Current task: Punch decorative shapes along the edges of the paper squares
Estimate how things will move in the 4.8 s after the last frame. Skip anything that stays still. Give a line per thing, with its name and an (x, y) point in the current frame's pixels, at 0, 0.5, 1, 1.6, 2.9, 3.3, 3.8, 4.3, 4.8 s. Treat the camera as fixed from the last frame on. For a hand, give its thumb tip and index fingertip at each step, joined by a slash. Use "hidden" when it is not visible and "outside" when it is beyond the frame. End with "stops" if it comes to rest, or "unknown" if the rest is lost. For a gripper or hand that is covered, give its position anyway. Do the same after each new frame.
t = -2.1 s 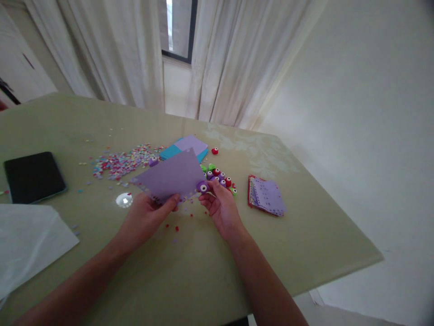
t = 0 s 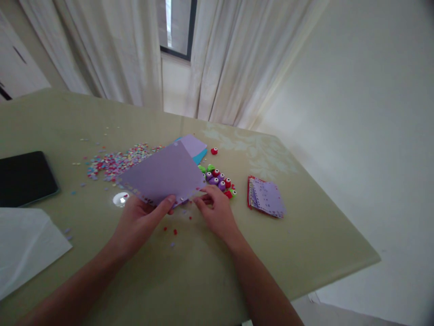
lilac paper square: (165, 175) (171, 180) (176, 178) (174, 185) (161, 179) (162, 181) (167, 181) (169, 184) (164, 181)
purple craft punch: (222, 185) (222, 185) (218, 182) (210, 191) (192, 204) (193, 202) (194, 199) (195, 199) (205, 194)
left hand: (176, 198)/(169, 211) (180, 200)/(174, 192) (169, 188)/(167, 190) (179, 193)/(169, 208) (177, 196)/(172, 194) (178, 198)/(171, 200) (183, 200)/(177, 203) (188, 202)/(184, 204) (185, 200)/(181, 202)
right hand: (194, 197)/(194, 190) (218, 189)/(221, 182) (213, 185)/(213, 181) (202, 189)/(206, 186) (175, 218)/(187, 197) (180, 208)/(190, 196) (190, 199)/(189, 197) (187, 198)/(190, 200) (207, 184)/(201, 186)

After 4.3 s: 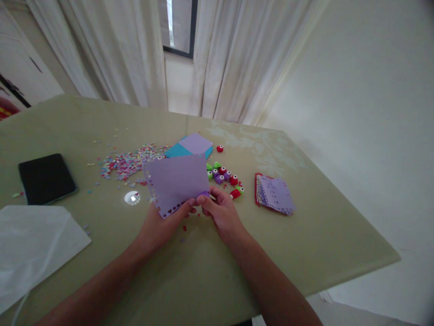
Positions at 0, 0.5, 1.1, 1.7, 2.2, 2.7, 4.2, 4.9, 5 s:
lilac paper square: (178, 182) (172, 180) (171, 181) (181, 169) (177, 174) (175, 172) (168, 173) (172, 175) (172, 175)
purple craft punch: (204, 197) (214, 192) (206, 194) (203, 198) stops
red craft punch: (235, 194) (235, 194) (235, 194) (230, 192) (219, 188) (213, 190) (197, 203) stops
left hand: (197, 199)/(192, 202) (194, 197)/(190, 200) (187, 196)/(182, 209) (186, 189)/(186, 206) (190, 196)/(187, 199) (190, 193)/(186, 198) (185, 191)/(183, 193) (188, 195)/(185, 193) (187, 195)/(184, 194)
right hand: (196, 195)/(198, 197) (215, 181)/(208, 184) (198, 194)/(199, 192) (223, 195)/(222, 188) (212, 183)/(211, 187) (202, 192)/(206, 186) (183, 214)/(190, 200) (179, 216)/(199, 205) (178, 220)/(198, 206)

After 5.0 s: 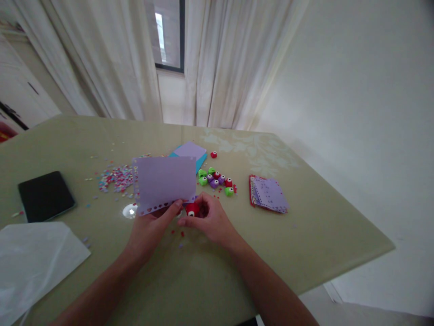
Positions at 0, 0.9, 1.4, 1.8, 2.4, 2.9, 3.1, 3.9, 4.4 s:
lilac paper square: (167, 183) (168, 189) (165, 189) (166, 190) (167, 191) (161, 189) (159, 187) (166, 186) (182, 182)
red craft punch: (193, 209) (192, 207) (195, 200) (197, 200) (198, 200) (195, 199) (199, 198) (206, 196) hidden
left hand: (182, 201)/(180, 200) (184, 202)/(180, 200) (183, 201)/(177, 198) (184, 201)/(179, 201) (186, 202)/(183, 202) (182, 201)/(179, 203) (181, 200)/(178, 203) (178, 197)/(176, 203) (186, 203)/(180, 211)
right hand: (173, 225)/(193, 211) (178, 219)/(190, 209) (188, 204)/(193, 199) (190, 203)/(190, 204) (188, 201)/(195, 205) (188, 201)/(190, 202) (199, 191)/(192, 196) (203, 194)/(201, 189) (194, 198)/(200, 198)

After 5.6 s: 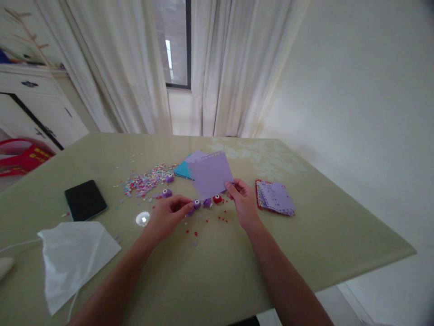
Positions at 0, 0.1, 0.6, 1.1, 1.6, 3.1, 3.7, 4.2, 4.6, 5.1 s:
lilac paper square: (211, 175) (215, 173) (172, 175) (183, 188) (179, 205) (195, 186) (186, 178) (185, 177) (189, 179) (192, 182)
purple craft punch: (197, 204) (197, 204) (197, 204) (206, 198) (215, 192) (212, 195) (206, 205) stops
left hand: (198, 204)/(193, 207) (195, 198)/(193, 202) (164, 179)/(162, 186) (176, 186)/(168, 182) (178, 186)/(173, 193) (200, 201)/(197, 199) (186, 193)/(186, 200) (190, 194)/(186, 199) (193, 196)/(189, 200) (193, 197)/(190, 202)
right hand: (224, 183)/(225, 185) (228, 181)/(228, 184) (202, 203)/(200, 193) (190, 221)/(191, 217) (217, 191)/(212, 188) (212, 195)/(213, 191) (197, 211)/(204, 202) (196, 207)/(199, 202) (197, 208)/(199, 205) (199, 208)/(202, 204)

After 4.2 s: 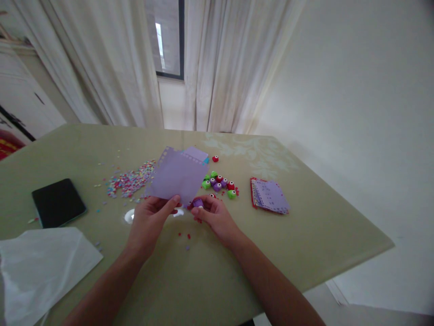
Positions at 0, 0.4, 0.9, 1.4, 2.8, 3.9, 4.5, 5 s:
lilac paper square: (177, 177) (181, 180) (184, 183) (188, 184) (196, 185) (188, 179) (183, 177) (183, 178)
purple craft punch: (198, 205) (197, 207) (199, 206) (198, 206) (193, 208) (199, 208) (189, 215) (189, 215)
left hand: (182, 196)/(177, 201) (185, 199)/(181, 202) (186, 199)/(182, 204) (186, 200)/(183, 207) (191, 203)/(189, 206) (184, 197)/(181, 203) (175, 195)/(172, 206) (175, 195)/(171, 204)
right hand: (189, 210)/(192, 204) (190, 211)/(192, 207) (192, 211)/(195, 205) (191, 211)/(195, 206) (192, 206)/(193, 214) (197, 203)/(198, 204) (196, 204)/(196, 204) (198, 206)/(200, 200)

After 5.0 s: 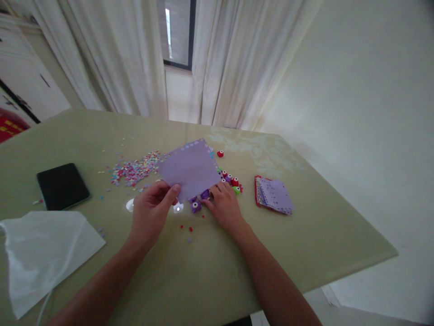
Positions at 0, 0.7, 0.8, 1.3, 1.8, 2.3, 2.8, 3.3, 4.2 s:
lilac paper square: (189, 170) (193, 175) (193, 175) (196, 178) (199, 179) (198, 180) (195, 176) (199, 179) (190, 171)
purple craft punch: (205, 195) (203, 204) (203, 205) (203, 205) (203, 203) (204, 201) (201, 201) (201, 203) (210, 196)
left hand: (181, 187)/(176, 196) (188, 193)/(185, 199) (188, 194)/(184, 201) (189, 194)/(186, 201) (192, 197)/(189, 203) (191, 196)/(187, 204) (191, 194)/(185, 203) (195, 196)/(188, 204) (188, 190)/(183, 195)
right hand: (201, 200)/(204, 194) (191, 209)/(194, 205) (191, 209)/(194, 206) (194, 208)/(194, 207) (201, 200)/(199, 207) (202, 197)/(203, 206) (198, 200)/(198, 205) (196, 200)/(198, 206) (207, 191)/(203, 194)

